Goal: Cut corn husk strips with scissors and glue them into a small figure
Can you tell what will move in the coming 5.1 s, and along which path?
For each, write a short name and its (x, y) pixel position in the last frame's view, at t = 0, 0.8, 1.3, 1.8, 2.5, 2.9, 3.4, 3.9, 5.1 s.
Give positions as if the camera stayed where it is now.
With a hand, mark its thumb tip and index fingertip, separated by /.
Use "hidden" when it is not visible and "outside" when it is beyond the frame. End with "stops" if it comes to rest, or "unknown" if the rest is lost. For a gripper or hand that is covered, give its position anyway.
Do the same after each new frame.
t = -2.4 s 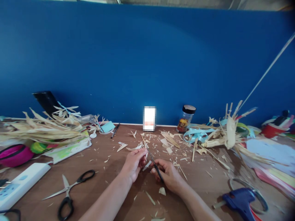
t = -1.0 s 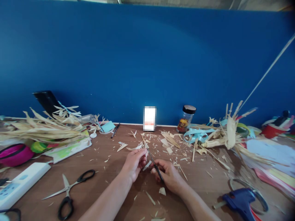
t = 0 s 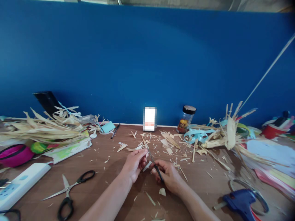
black-handled scissors: (155, 166) (155, 165) (164, 153) (169, 156) (164, 154) (170, 147) (184, 143) (172, 145) (164, 151)
leaf-shaped corn husk piece: (147, 153) (147, 153) (144, 150) (142, 147) (137, 148) (146, 145) (152, 148) stops
short pale corn husk strip: (147, 166) (147, 166) (147, 166) (147, 166) (147, 166) (147, 166) (147, 166) (148, 165) (150, 156)
left hand: (148, 149)/(147, 153) (148, 150)/(147, 153) (146, 149)/(144, 148) (145, 148)/(143, 147) (128, 147)/(131, 145) (141, 152)/(142, 151) (143, 150)/(146, 146) (146, 166)/(145, 168) (153, 157)/(151, 158)
right hand: (152, 169)/(151, 169) (152, 169)/(151, 170) (163, 161)/(164, 153) (170, 161)/(171, 160) (167, 159)/(165, 154) (171, 153)/(172, 146) (183, 147)/(185, 143) (173, 153)/(176, 143) (163, 157)/(165, 147)

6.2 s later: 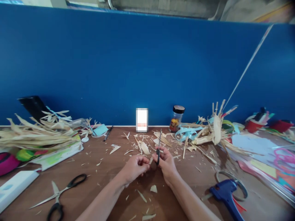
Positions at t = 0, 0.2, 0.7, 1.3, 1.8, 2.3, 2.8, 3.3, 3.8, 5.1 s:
black-handled scissors: (159, 152) (157, 152) (155, 153) (156, 151) (144, 163) stops
short pale corn husk strip: (151, 161) (150, 160) (149, 159) (144, 156) (139, 147) (138, 150) (138, 151) stops
left hand: (153, 166)/(151, 167) (153, 163)/(151, 163) (152, 161)/(149, 163) (146, 154)/(145, 156) (139, 148)/(139, 150) stops
right hand: (153, 156)/(157, 148) (151, 158)/(155, 149) (149, 159)/(154, 150) (151, 157)/(155, 148) (141, 168)/(139, 161) (141, 169)/(140, 164) (141, 169)/(140, 163) (141, 169)/(140, 163) (140, 169)/(140, 164) (142, 168)/(141, 166)

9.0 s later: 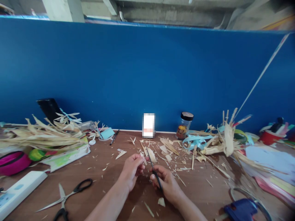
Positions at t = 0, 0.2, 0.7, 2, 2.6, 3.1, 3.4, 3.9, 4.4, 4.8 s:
left hand: (146, 158)/(142, 161) (147, 157)/(145, 160) (146, 156)/(145, 156) stops

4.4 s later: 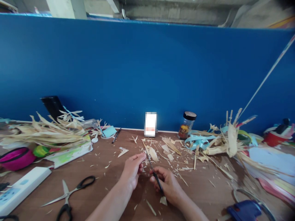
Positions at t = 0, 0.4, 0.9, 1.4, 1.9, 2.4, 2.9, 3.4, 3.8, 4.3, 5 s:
short pale corn husk strip: (146, 157) (146, 157) (146, 157) (146, 155) (145, 154) (143, 151) (142, 150) stops
left hand: (147, 155)/(146, 155) (147, 154)/(146, 155) (147, 154)/(146, 155) (147, 156)/(147, 153) (145, 154)/(144, 152) (143, 153)/(143, 149) stops
right hand: (150, 177)/(150, 175) (150, 176)/(150, 175) (150, 176)/(151, 176) (153, 173)/(152, 171) (154, 171)/(153, 169) (152, 174)/(152, 171) (152, 176)/(151, 172) (151, 178)/(150, 173) stops

